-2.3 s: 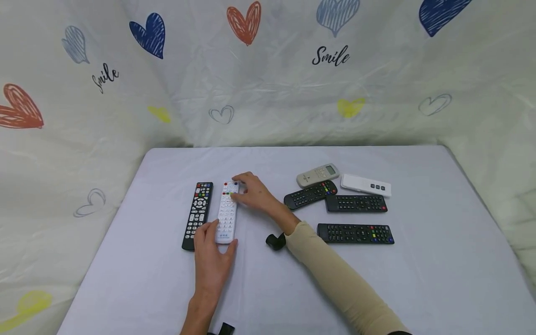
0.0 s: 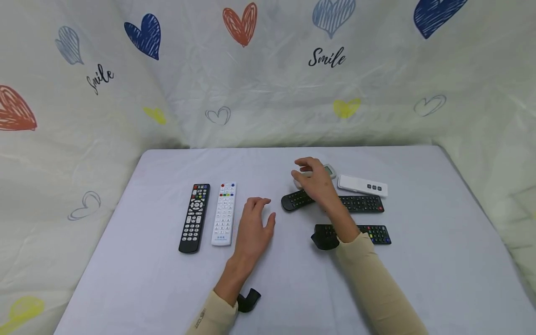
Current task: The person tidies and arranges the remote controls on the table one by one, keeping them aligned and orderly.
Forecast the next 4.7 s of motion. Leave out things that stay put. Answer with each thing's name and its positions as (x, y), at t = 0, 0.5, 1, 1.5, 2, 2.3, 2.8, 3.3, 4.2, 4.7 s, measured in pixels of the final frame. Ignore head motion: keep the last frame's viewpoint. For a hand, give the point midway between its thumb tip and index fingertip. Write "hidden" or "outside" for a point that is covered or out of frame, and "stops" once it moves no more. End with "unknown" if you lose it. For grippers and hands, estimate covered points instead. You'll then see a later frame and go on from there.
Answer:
left hand: (279, 209) (280, 206) (282, 202) (286, 195) (289, 189) (291, 187) (296, 183) stops
right hand: (301, 167) (314, 168) (321, 166) (329, 166) (333, 167) (337, 167) (339, 166) (339, 166) (329, 168) (327, 168)

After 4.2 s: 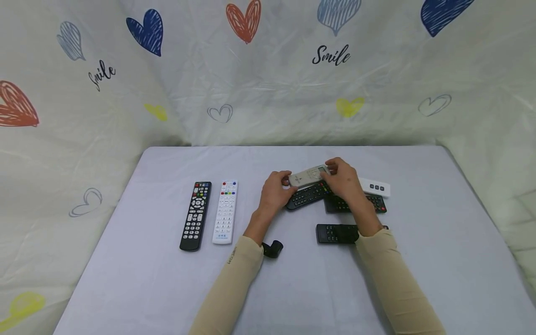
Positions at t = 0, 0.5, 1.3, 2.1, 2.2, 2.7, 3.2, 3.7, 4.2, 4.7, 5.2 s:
small beige remote with display: (309, 176) (309, 176) (307, 176) (307, 171) (306, 171) (304, 173) (303, 175) (301, 178) (297, 180) (293, 185) (287, 189)
left hand: (301, 180) (301, 181) (301, 181) (301, 180) (301, 181) (300, 182) (301, 186) (301, 186) (298, 190) (295, 196) (290, 200)
right hand: (332, 167) (330, 168) (329, 168) (327, 162) (327, 163) (325, 164) (320, 163) (317, 165) (311, 167) (305, 171) (300, 173)

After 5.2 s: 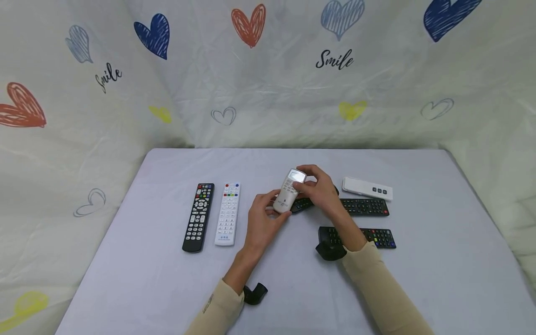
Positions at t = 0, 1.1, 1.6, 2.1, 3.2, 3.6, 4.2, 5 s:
small beige remote with display: (290, 191) (281, 198) (277, 201) (272, 202) (264, 207) (262, 209) (259, 211) (258, 213)
left hand: (293, 202) (285, 210) (282, 213) (278, 216) (271, 222) (269, 223) (266, 225) (265, 227)
right hand: (302, 176) (293, 182) (288, 186) (284, 188) (273, 192) (270, 194) (267, 196) (265, 198)

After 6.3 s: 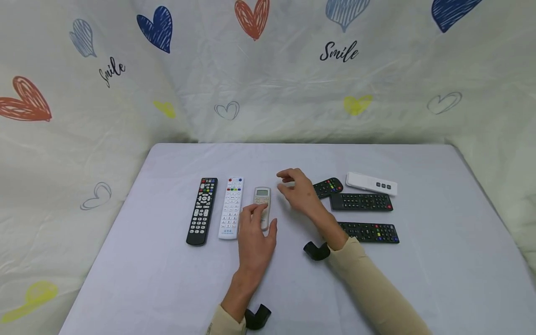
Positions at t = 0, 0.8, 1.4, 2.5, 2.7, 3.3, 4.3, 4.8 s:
left hand: (279, 214) (293, 211) (301, 208) (304, 205) stops
right hand: (285, 181) (307, 175) (323, 174) (343, 174) (344, 175) (340, 177) (337, 178) (336, 178)

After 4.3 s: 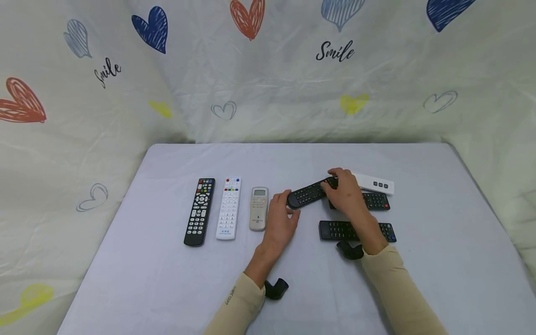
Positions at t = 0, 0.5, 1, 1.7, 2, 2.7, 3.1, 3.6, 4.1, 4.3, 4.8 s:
short rounded black remote: (312, 193) (313, 194) (314, 192) (315, 190) (314, 190) (310, 192) (308, 195) (307, 198) (303, 198) (302, 199) (298, 202)
left hand: (302, 201) (303, 202) (306, 205) (310, 206) (311, 206) (313, 208) (312, 211) (311, 214) (308, 216) (306, 217) (303, 219)
right hand: (334, 177) (333, 178) (336, 172) (335, 173) (330, 172) (323, 174) (320, 177) (317, 179) (313, 179) (311, 180) (307, 182)

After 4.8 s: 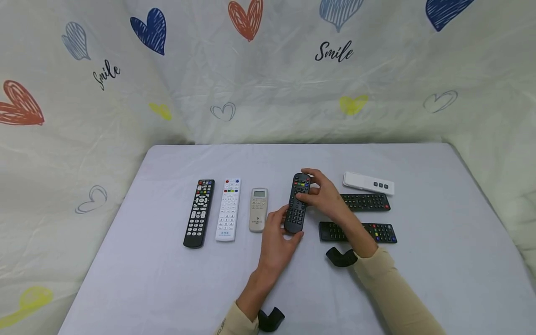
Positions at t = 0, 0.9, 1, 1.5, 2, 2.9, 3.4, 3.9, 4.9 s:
short rounded black remote: (297, 203) (292, 209) stops
left hand: (303, 220) (300, 225) (299, 226) (300, 227) (299, 227) (299, 227) (298, 227) (299, 227) (320, 226)
right hand: (307, 183) (299, 189) (299, 189) (296, 189) (295, 190) (294, 191) (295, 191) (298, 191) (331, 183)

